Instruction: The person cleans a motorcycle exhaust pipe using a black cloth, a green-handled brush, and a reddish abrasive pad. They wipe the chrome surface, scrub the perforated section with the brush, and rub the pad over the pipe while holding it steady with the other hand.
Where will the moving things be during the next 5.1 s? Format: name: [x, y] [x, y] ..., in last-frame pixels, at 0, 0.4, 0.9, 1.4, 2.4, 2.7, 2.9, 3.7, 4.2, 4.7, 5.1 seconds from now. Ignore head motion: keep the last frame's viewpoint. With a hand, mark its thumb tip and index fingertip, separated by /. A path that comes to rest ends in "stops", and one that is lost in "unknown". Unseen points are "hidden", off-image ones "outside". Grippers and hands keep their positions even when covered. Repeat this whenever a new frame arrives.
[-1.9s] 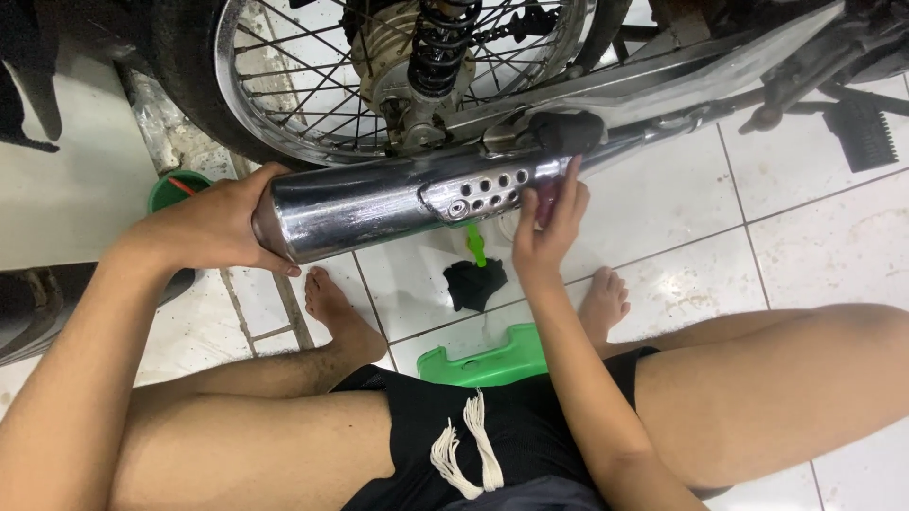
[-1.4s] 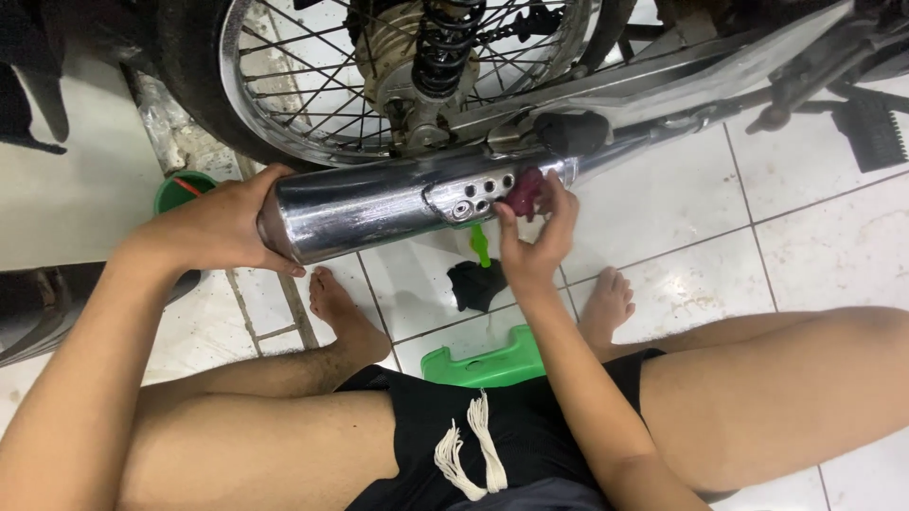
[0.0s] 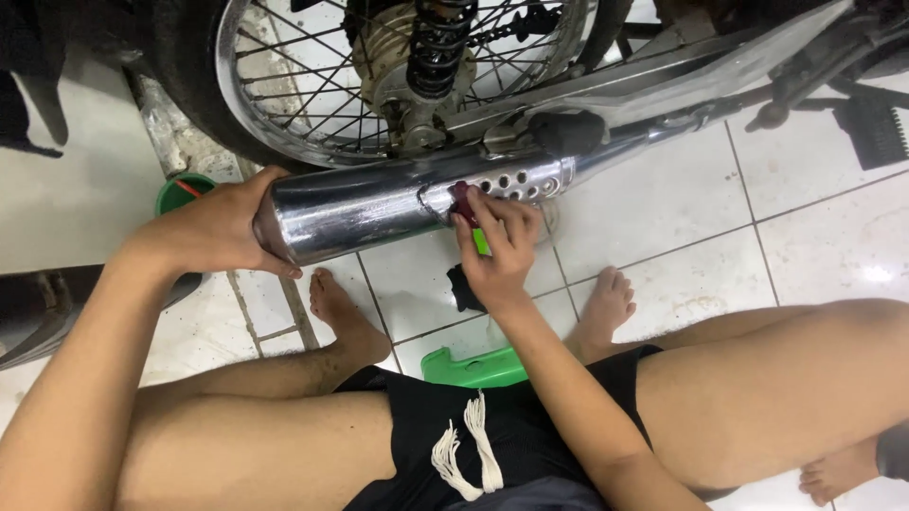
reddish abrasive pad: [463, 200] [418, 212] [444, 206] [492, 213] [494, 207] [458, 216] [520, 169] [475, 169] [448, 169] [383, 186] [364, 180]
right hand: [459, 211]/[473, 195] [426, 227]/[418, 218] [448, 217]/[457, 204] [489, 211]/[500, 203] [495, 209]/[505, 198] [459, 224]/[469, 214] [520, 182]/[531, 164] [493, 170]/[479, 152] [460, 164]/[440, 157] [394, 183]/[374, 179] [377, 182]/[366, 168]

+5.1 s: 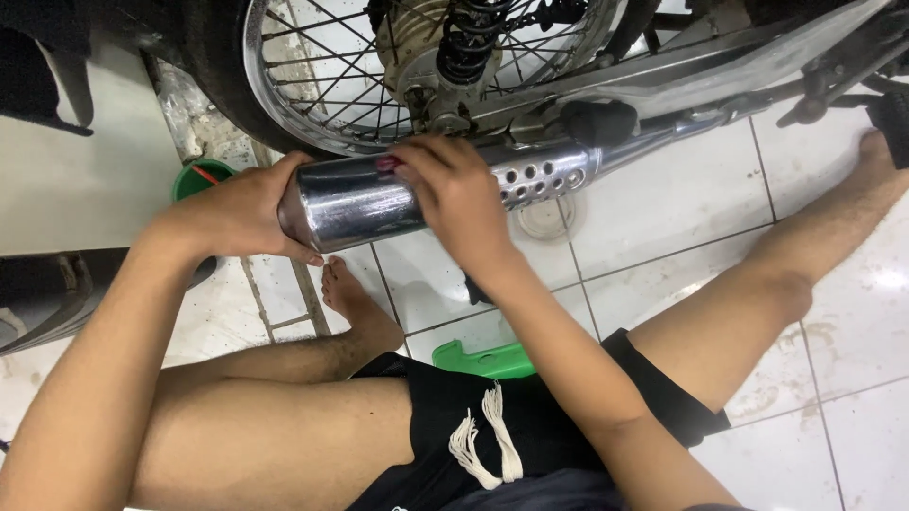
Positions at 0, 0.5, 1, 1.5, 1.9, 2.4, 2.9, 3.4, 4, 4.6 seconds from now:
reddish abrasive pad: [386, 165] [371, 192] [410, 215] [432, 215] [422, 209] [436, 225] [404, 217] [419, 216] [411, 206] [420, 215]
right hand: [399, 167]/[388, 152] [397, 194]/[381, 180] [419, 222]/[428, 210] [432, 218]/[446, 210] [431, 214]/[433, 205] [438, 223]/[438, 216] [432, 223]/[397, 217] [398, 240]/[397, 218] [411, 224]/[395, 207] [428, 225]/[412, 208]

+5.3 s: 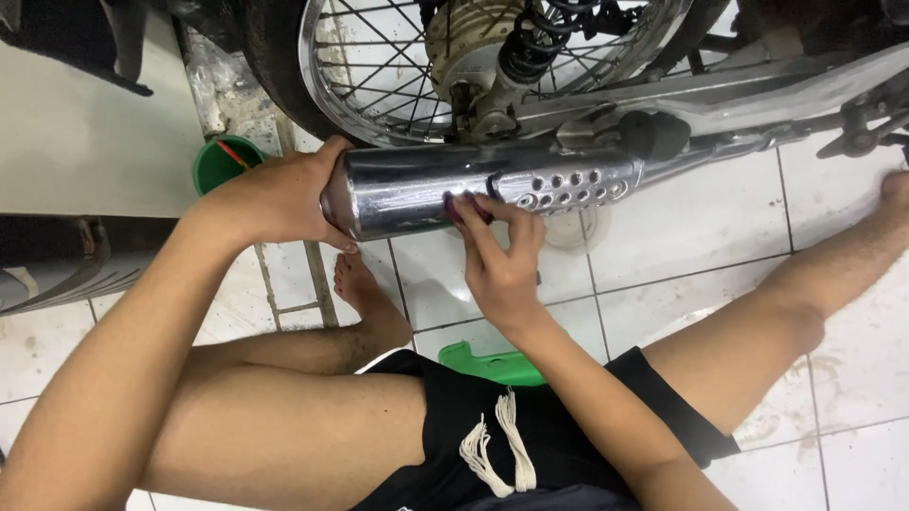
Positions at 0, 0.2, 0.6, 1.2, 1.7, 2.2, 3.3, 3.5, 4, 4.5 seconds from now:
reddish abrasive pad: [462, 210] [457, 189] [460, 184] [451, 208] [448, 204] [441, 189] [430, 178] [444, 200] [451, 184] [382, 191]
left hand: [356, 258]/[346, 159] [356, 261]/[344, 159] [354, 261]/[343, 155] [356, 261]/[332, 176] [356, 262]/[333, 164] [354, 256]/[336, 158] [351, 254]/[330, 167] stops
right hand: [468, 220]/[456, 202] [465, 195]/[456, 175] [456, 192]/[458, 167] [456, 225]/[448, 205] [458, 216]/[450, 198] [453, 199]/[442, 182] [436, 181]/[428, 162] [456, 211]/[444, 193] [459, 190]/[450, 172] [392, 202]/[370, 186]

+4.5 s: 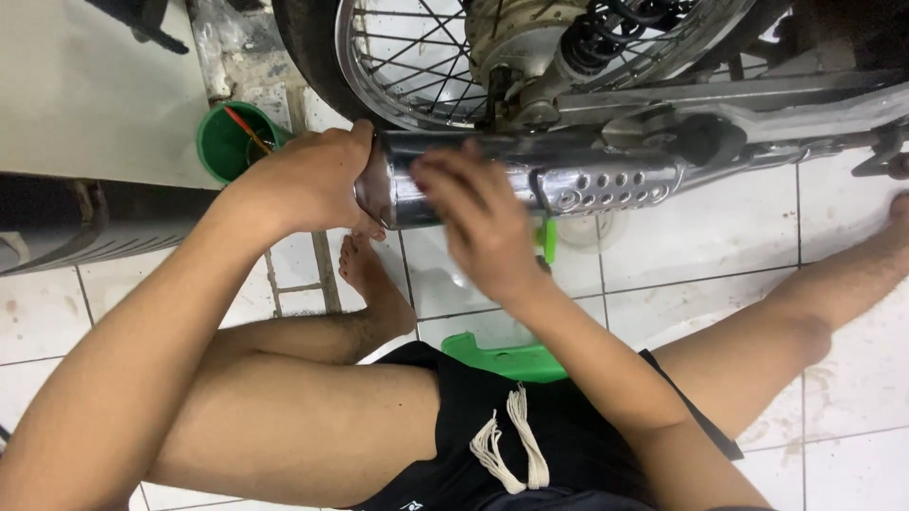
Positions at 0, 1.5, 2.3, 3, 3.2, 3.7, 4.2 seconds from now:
reddish abrasive pad: [422, 173] [512, 211] [503, 200] [557, 187] [652, 174] [607, 200] [630, 187]
left hand: [379, 235]/[367, 145] [384, 242]/[361, 146] [384, 243]/[361, 149] [383, 243]/[357, 165] [378, 242]/[358, 164] [381, 240]/[369, 155] [389, 238]/[381, 144]
right hand: [430, 186]/[411, 167] [508, 215]/[506, 208] [501, 210]/[502, 200] [554, 195]/[568, 181] [650, 176]/[662, 162] [603, 200]/[616, 191] [628, 191]/[641, 187]

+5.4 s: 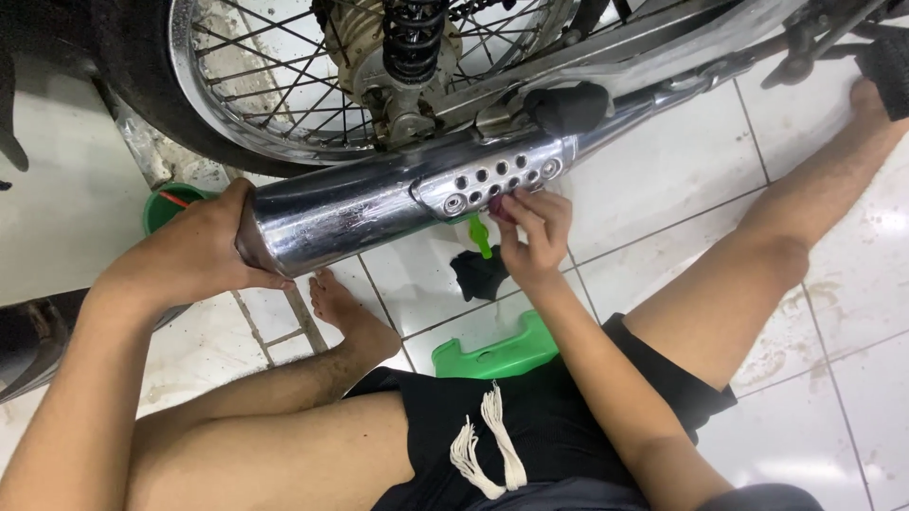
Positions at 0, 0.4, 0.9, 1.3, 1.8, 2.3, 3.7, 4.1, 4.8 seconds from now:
reddish abrasive pad: [500, 206] [498, 193] [550, 155] [491, 190] [443, 175] [458, 185] [460, 216] [468, 219] [509, 208]
right hand: [497, 205]/[510, 201] [491, 199]/[506, 187] [539, 156]/[542, 142] [474, 196]/[490, 174] [432, 185]/[436, 169] [440, 190]/[444, 176] [460, 224]/[469, 221] [464, 223]/[475, 221] [508, 205]/[512, 214]

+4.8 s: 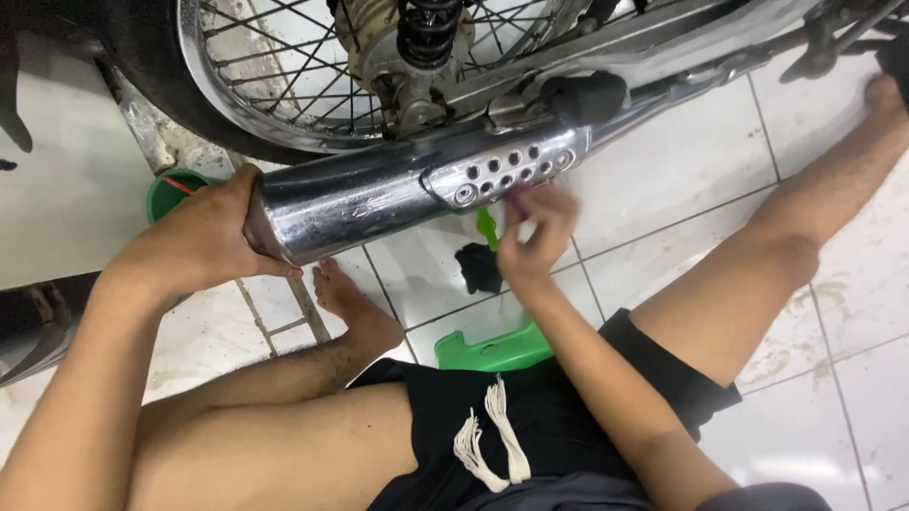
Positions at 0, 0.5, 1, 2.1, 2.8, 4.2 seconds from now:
black cloth: [479, 268] [479, 268] [479, 268] [479, 268] [486, 269] [560, 161]
right hand: [517, 196]/[521, 204] [511, 200]/[522, 202] [532, 194]/[541, 198] [524, 206]/[521, 194] [493, 259]/[506, 257] [535, 195]/[562, 176]

